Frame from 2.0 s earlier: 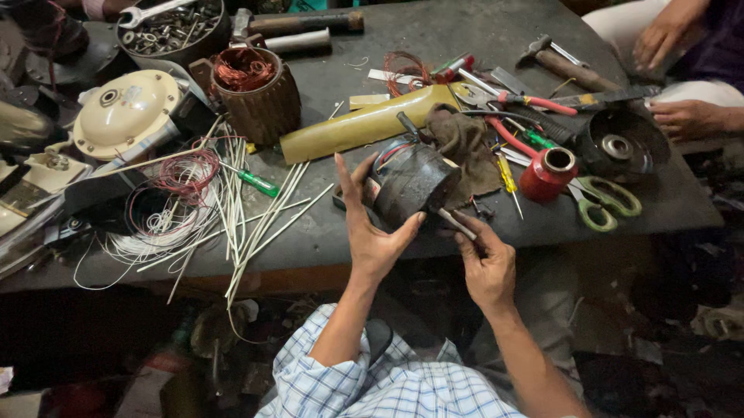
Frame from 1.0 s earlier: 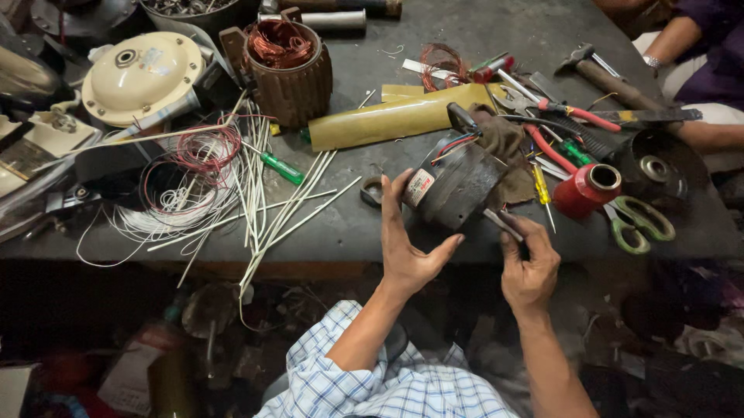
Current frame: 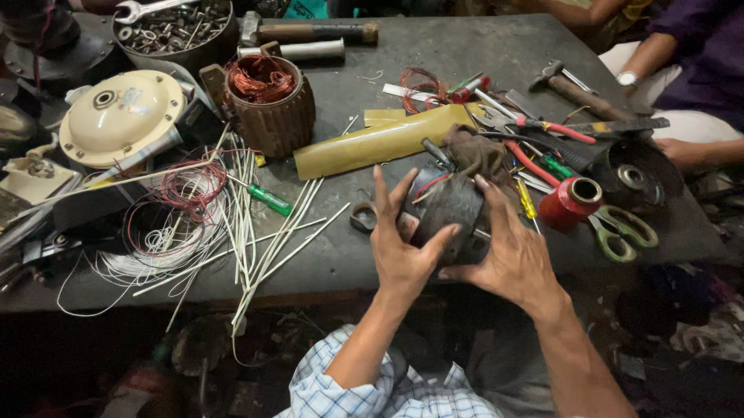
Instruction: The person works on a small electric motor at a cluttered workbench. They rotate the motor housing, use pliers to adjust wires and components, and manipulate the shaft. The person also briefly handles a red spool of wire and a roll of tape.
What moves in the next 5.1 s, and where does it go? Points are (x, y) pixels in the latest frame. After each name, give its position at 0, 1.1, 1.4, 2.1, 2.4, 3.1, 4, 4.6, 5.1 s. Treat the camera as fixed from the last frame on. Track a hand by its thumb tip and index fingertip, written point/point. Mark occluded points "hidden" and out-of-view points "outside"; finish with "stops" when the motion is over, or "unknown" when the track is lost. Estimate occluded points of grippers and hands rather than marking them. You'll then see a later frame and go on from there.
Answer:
black electric motor: (446, 211) (463, 220) (455, 222) (425, 200) (402, 198) (402, 176) (412, 186) (427, 188) (443, 200)
left hand: (461, 228)/(371, 165) (494, 269)/(447, 219) (473, 245)/(404, 188) (441, 230)/(359, 164) (402, 206)/(334, 156) (349, 173)/(345, 143) (371, 153)/(345, 113) (385, 156)/(351, 113) (405, 167)/(365, 118)
right hand: (441, 278)/(486, 176) (467, 281)/(530, 225) (447, 267)/(495, 197) (457, 244)/(469, 182) (394, 260)/(450, 155) (395, 231)/(416, 127) (409, 237)/(429, 130) (406, 236)/(469, 140) (423, 250)/(492, 162)

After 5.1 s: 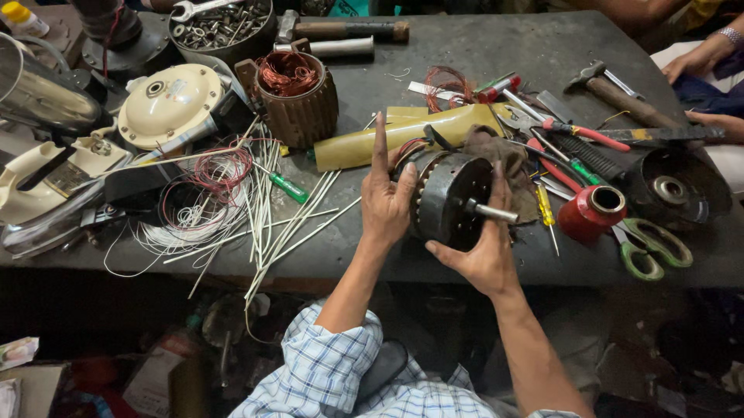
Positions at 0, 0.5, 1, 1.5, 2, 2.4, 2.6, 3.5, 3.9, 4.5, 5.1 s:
black electric motor: (448, 199) (447, 215) (447, 220) (447, 215) (446, 212) (431, 207) (419, 199) (404, 197) (405, 201) (415, 198) (414, 199)
left hand: (412, 164)/(376, 116) (428, 209)/(356, 169) (435, 225)/(356, 182) (436, 228)/(359, 184) (430, 218)/(371, 174) (438, 243)/(353, 169) (424, 231)/(345, 165) (394, 222)/(330, 162) (396, 223)/(333, 163) (411, 231)/(341, 155) (417, 226)/(344, 157)
right hand: (425, 247)/(502, 164) (440, 280)/(507, 189) (442, 283)/(505, 193) (444, 282)/(510, 191) (437, 276)/(513, 193) (416, 261)/(494, 178) (407, 244)/(474, 162) (383, 244)/(442, 160) (383, 248)/(443, 161) (476, 177)/(442, 163) (474, 185)/(453, 154)

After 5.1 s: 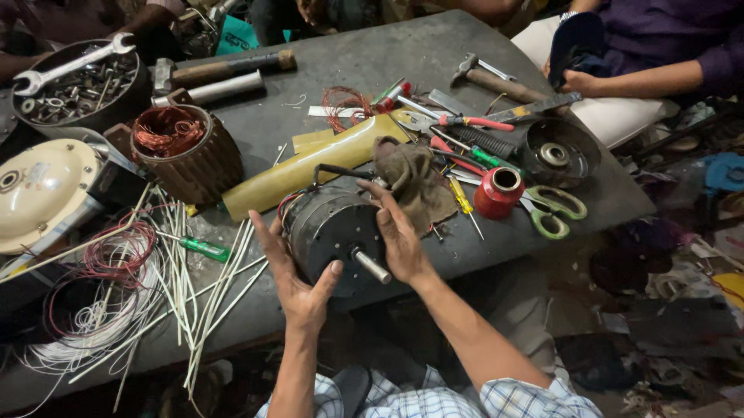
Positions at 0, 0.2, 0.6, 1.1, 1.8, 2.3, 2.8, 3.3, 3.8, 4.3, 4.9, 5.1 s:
black electric motor: (334, 237) (334, 240) (335, 239) (337, 241) (345, 248) (351, 245) (376, 254) (388, 251) (387, 248) (387, 251) (382, 244) (380, 241)
long thin bolt: hidden hidden hidden (404, 139) (346, 255) (365, 262) (414, 268) (427, 272) (432, 254) stops
left hand: (343, 264)/(250, 213) (337, 260)/(245, 213) (344, 268)/(249, 215) (339, 265)/(251, 211) (351, 270)/(261, 214) (369, 274)/(269, 215) (398, 286)/(310, 224) (410, 284)/(316, 215) (410, 277)/(317, 218) (412, 281)/(316, 220) (406, 277)/(314, 211) (409, 283)/(315, 209)
right hand: (385, 211)/(362, 181) (399, 170)/(400, 157) (418, 123)/(417, 124) (404, 142)/(406, 127) (382, 261)/(380, 258) (383, 274)/(389, 264) (428, 283)/(435, 269) (437, 290)/(449, 280) (442, 269)/(444, 268) (415, 263)/(426, 256) (429, 267)/(441, 255) (436, 259)/(438, 265)

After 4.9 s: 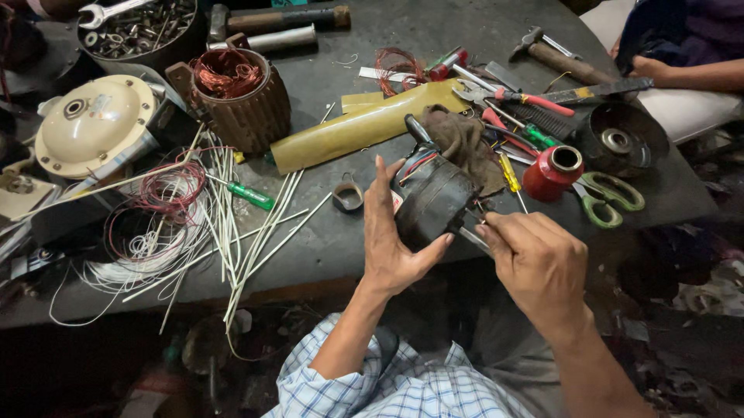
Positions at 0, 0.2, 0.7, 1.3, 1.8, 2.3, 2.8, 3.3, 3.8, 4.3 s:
long thin bolt: (477, 216) (477, 215) (479, 206) hidden hidden hidden hidden hidden hidden (508, 214)
left hand: (451, 237)/(371, 158) (454, 243)/(371, 156) (453, 249)/(373, 153) (452, 246)/(375, 157) (447, 238)/(375, 158) (456, 231)/(373, 157) (450, 231)/(370, 157) (450, 236)/(370, 156) (456, 236)/(382, 156) (461, 225)/(378, 144)
right hand: (477, 229)/(490, 219) (483, 223)/(482, 231) (480, 222)/(490, 224) (465, 238)/(481, 206) (473, 213)/(470, 178) (468, 220)/(482, 208) (459, 217)/(470, 212) (469, 210)/(462, 231) (468, 221)/(483, 224) (511, 223)/(515, 207)

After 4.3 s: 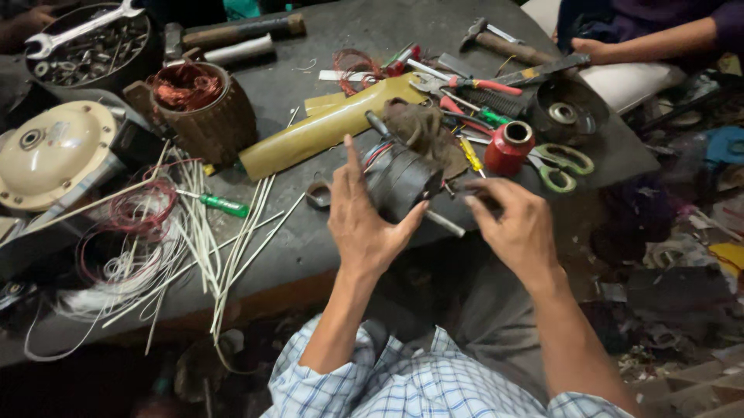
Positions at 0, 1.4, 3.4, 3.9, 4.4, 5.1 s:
black electric motor: (402, 181) (367, 155) hidden hidden (333, 149) (376, 112)
red thread spool: (509, 147) (508, 152) outside outside hidden hidden
left hand: (425, 206)/(339, 139) (390, 172)/(320, 107) unknown
right hand: (470, 201)/(472, 185) (492, 177)/(534, 135) outside outside (428, 251)/(423, 222) (461, 145)/(458, 126)

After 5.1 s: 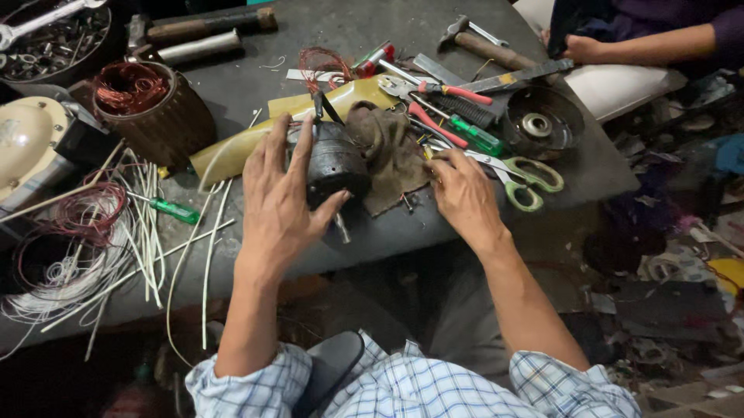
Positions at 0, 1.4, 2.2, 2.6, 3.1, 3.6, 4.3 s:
black electric motor: (335, 163) (283, 190) (282, 193) (300, 184) (306, 166) (304, 157) (303, 152)
long thin bolt: hidden hidden hidden (413, 118) (361, 212) (336, 194) hidden
brown rag: (389, 154) (360, 189) (373, 186) stops
left hand: (344, 197)/(306, 116) (290, 223)/(218, 151) (285, 219)/(213, 151) (315, 202)/(238, 127) (280, 129)/(244, 99) (269, 122)/(245, 104) (273, 116)/(243, 101)
right hand: (434, 184)/(430, 165) (385, 197)/(371, 183) (378, 132)/(390, 127) (411, 101)/(413, 98) (385, 221)/(374, 204) (361, 200)/(349, 191) (326, 195)/(325, 181)

